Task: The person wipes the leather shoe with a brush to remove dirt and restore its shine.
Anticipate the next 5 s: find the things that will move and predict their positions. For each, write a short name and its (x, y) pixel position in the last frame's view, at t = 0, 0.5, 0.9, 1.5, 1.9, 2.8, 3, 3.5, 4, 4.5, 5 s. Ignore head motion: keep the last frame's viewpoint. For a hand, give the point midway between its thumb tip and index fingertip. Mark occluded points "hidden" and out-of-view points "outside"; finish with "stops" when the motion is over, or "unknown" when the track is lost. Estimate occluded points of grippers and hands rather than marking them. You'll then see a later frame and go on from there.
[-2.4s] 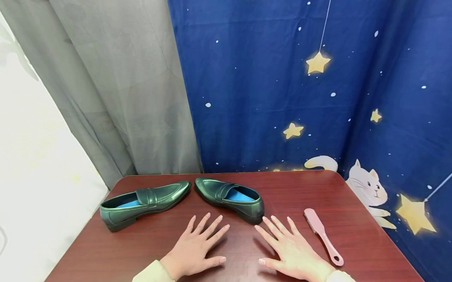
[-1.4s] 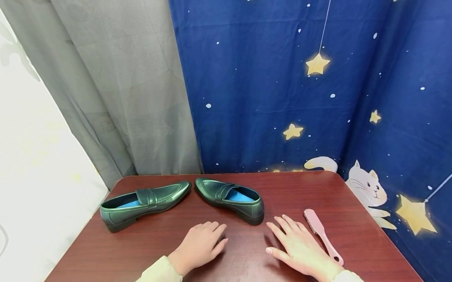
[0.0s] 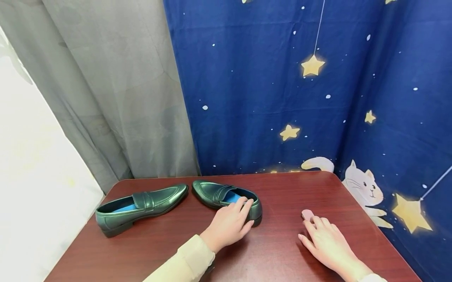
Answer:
dark green leather loafer: (226, 199) (226, 199) (226, 200) (227, 201) (228, 203) (229, 208) (226, 208) (224, 206) (224, 206) (225, 206) (230, 208)
pink shoe brush: (310, 219) (316, 232) (315, 231) (316, 230) (315, 230) (314, 228) (313, 228) (315, 229) (312, 225) (302, 223) (291, 221)
left hand: (249, 211) (253, 207) (249, 211) (238, 220) (227, 227) (211, 225) (202, 221) (198, 215) stops
right hand: (299, 231) (310, 234) (317, 238) (316, 241) (316, 240) (317, 239) (316, 238) (317, 237) (312, 234) (302, 232) (294, 230)

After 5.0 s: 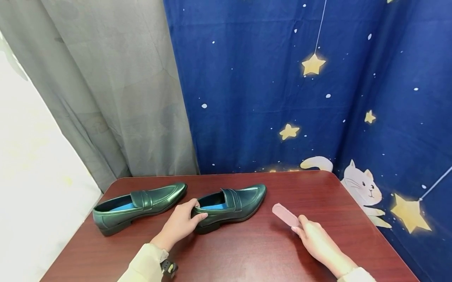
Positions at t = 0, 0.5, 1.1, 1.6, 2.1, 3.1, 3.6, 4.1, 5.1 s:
dark green leather loafer: (229, 208) (236, 210) (247, 213) (251, 215) (252, 214) (250, 211) stops
pink shoe brush: (295, 223) (286, 222) (279, 221) (276, 219) (273, 219) (269, 215) (259, 215) (246, 217) (229, 218)
left hand: (199, 215) (205, 213) (213, 209) (218, 210) (217, 205) (218, 210) (217, 210) (217, 210) (218, 215)
right hand: (293, 229) (285, 228) (275, 227) (273, 227) (270, 227) (266, 223) (256, 223) (243, 223) (225, 224)

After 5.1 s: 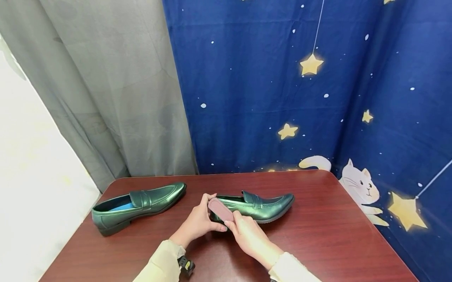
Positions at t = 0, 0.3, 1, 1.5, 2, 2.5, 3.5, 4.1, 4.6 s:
pink shoe brush: (228, 217) (227, 217) (232, 217) (241, 217) (247, 216) (253, 216) (264, 215) (272, 215) (276, 214)
right hand: (224, 223) (225, 225) (229, 224) (238, 225) (245, 223) (250, 222) (262, 222) (269, 222) (274, 222)

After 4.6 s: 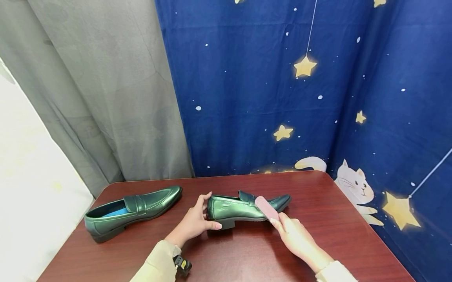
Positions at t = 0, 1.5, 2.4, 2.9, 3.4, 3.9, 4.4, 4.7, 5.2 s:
pink shoe brush: (273, 216) (289, 213) (295, 209) (298, 206) (299, 206) (297, 207) (295, 210) (293, 210) (290, 212)
right hand: (270, 224) (286, 219) (293, 215) (296, 213) (296, 212) (294, 214) (292, 217) (291, 218) (288, 220)

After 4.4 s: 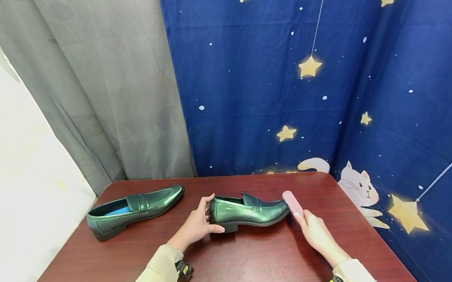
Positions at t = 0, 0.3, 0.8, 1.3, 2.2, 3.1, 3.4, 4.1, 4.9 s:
pink shoe brush: (298, 211) (297, 212) (293, 213) (290, 215) (281, 218) (271, 219) (266, 219) (256, 219) (240, 219)
right hand: (295, 218) (295, 220) (292, 222) (287, 223) (276, 226) (267, 227) (262, 228) (252, 229) (237, 227)

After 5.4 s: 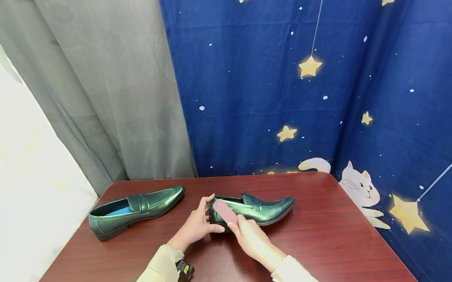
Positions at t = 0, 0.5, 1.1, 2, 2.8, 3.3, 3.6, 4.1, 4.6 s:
pink shoe brush: (232, 219) (226, 218) (224, 219) (235, 221) (249, 222) (257, 221) (261, 221) (268, 221) (278, 220)
right hand: (228, 227) (223, 226) (222, 227) (232, 229) (247, 231) (255, 229) (259, 229) (266, 229) (275, 227)

